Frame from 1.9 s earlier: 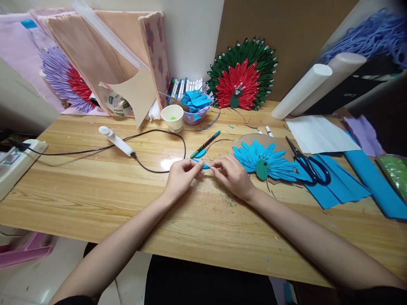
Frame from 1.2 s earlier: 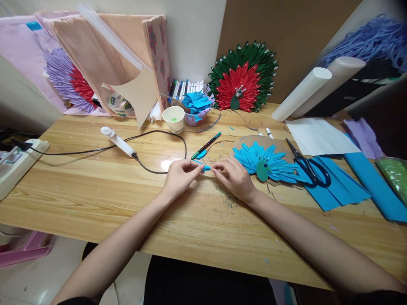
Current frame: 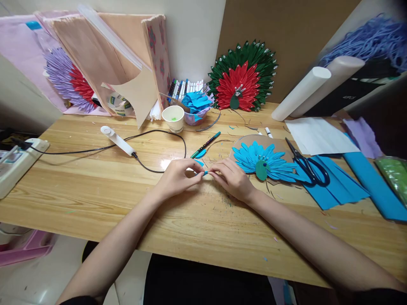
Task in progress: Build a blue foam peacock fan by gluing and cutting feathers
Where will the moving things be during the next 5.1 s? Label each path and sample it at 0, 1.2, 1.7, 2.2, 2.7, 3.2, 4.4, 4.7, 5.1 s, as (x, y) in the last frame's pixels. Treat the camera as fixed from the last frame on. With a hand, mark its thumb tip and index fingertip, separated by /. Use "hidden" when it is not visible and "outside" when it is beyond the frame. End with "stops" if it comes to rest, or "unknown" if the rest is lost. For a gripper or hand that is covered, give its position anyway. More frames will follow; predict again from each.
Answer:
small blue feather piece: (205, 173) (205, 172) (207, 171) (207, 171) (206, 165) (206, 165) (102, 179) (98, 175) (102, 172)
white hot glue gun: (118, 140) (118, 140) (118, 140) (118, 140) (118, 140) (118, 140) (108, 144) (106, 148) (115, 164)
left hand: (203, 174)/(205, 175) (206, 169)/(209, 172) (207, 172)/(209, 173) (207, 172)/(209, 173) (201, 165)/(204, 160) (200, 165)/(203, 165) (93, 181)/(103, 180) (92, 177)/(98, 175) (98, 176)/(98, 173)
right hand: (211, 173)/(208, 173) (212, 174)/(211, 174) (212, 173)/(211, 172) (213, 172)/(211, 172) (216, 166)/(215, 167) (214, 165)/(213, 167) (115, 155)/(120, 152) (117, 159)/(124, 161) (127, 175)/(134, 179)

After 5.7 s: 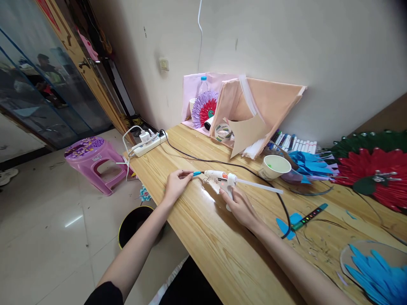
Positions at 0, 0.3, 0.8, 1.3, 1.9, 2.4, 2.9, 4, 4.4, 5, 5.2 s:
small blue feather piece: (197, 174) (197, 174) (196, 173) (196, 174) (197, 177) (212, 181) (315, 212) (342, 239) (343, 248) (361, 246) (356, 248)
white hot glue gun: (226, 180) (226, 181) (226, 181) (226, 181) (221, 156) stops
left hand: (194, 174)/(194, 173) (194, 174)/(194, 173) (194, 174)/(194, 172) (193, 172)/(193, 172) (195, 177)/(194, 175) (209, 185)/(208, 180) (315, 211)/(304, 208) (342, 240)/(330, 234) (342, 244)/(327, 239) (356, 240)/(345, 240) (352, 241)/(341, 241)
right hand: (221, 189)/(222, 196) (220, 190)/(226, 200) (221, 190)/(226, 200) (221, 190)/(227, 201) (217, 162)/(218, 164) (233, 181)/(238, 172) (389, 254)/(379, 247) (356, 245)/(355, 247) (360, 243)/(353, 245) outside outside

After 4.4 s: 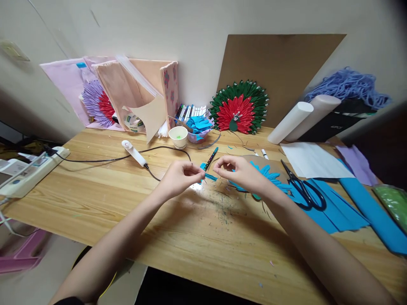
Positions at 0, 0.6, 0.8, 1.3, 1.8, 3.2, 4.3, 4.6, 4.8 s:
small blue feather piece: (211, 177) (225, 169) (228, 170) (224, 169) (229, 174) (238, 176) (235, 179) stops
left hand: (207, 175)/(205, 177) (222, 167)/(220, 169) (225, 167)/(223, 170) (221, 165)/(219, 169) (226, 169)/(225, 173) (236, 175)/(234, 177) (236, 177)/(232, 179) stops
right hand: (214, 169)/(215, 172) (276, 171)/(273, 172) (272, 177)/(269, 178) (234, 180)/(235, 179) (238, 177)/(239, 181) (275, 163)/(278, 158) (286, 167)/(288, 169) stops

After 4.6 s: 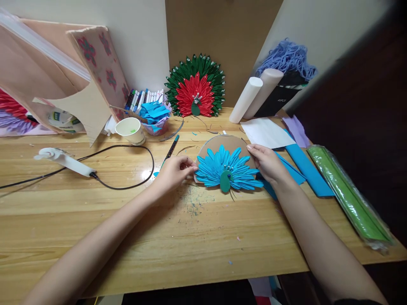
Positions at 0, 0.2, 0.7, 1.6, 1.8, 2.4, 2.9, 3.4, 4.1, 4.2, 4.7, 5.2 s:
small blue feather piece: (198, 170) (200, 171) (200, 170) (198, 171) (199, 171) (198, 171) (195, 175) (193, 176) (197, 162) (198, 162) (195, 163) (195, 163)
left hand: (198, 168)/(196, 170) (199, 169)/(197, 171) (201, 165)/(195, 160) (206, 173)/(205, 171) (206, 174)/(207, 170) (205, 173)/(206, 169) (202, 179)/(203, 179) (200, 178)/(199, 180) (201, 158)/(200, 168) (201, 158)/(199, 169) (204, 165)/(202, 170) (202, 165)/(201, 169)
right hand: (244, 147)/(245, 148) (245, 147)/(247, 148) (249, 146)/(249, 147) (250, 145)/(250, 147) (251, 145)/(250, 146) (253, 144)/(252, 145) (252, 144)/(251, 146) (250, 145)/(250, 148) (253, 145)/(251, 146) (253, 145)/(251, 147) (254, 144)/(251, 146) (256, 142)/(253, 145)

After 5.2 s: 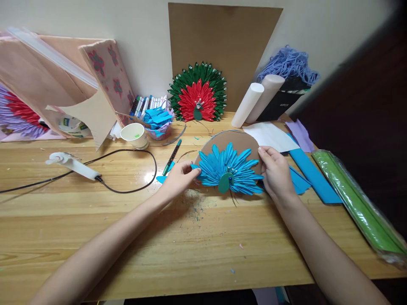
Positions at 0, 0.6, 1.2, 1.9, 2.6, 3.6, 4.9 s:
blue peacock fan on cardboard: (228, 162) (228, 161) (228, 161) (233, 160) (232, 159) (229, 160) (215, 175)
left hand: (203, 170)/(203, 174) (201, 166)/(201, 175) (203, 171)/(202, 177) (204, 171)/(204, 177) (203, 173)/(202, 177) (202, 173)/(200, 177) (194, 157)/(190, 169)
right hand: (258, 147)/(255, 150) (260, 148)/(257, 150) (261, 147)/(258, 150) (266, 146)/(262, 148) (269, 146)/(265, 148) (267, 147)/(263, 149) (240, 156)/(237, 158)

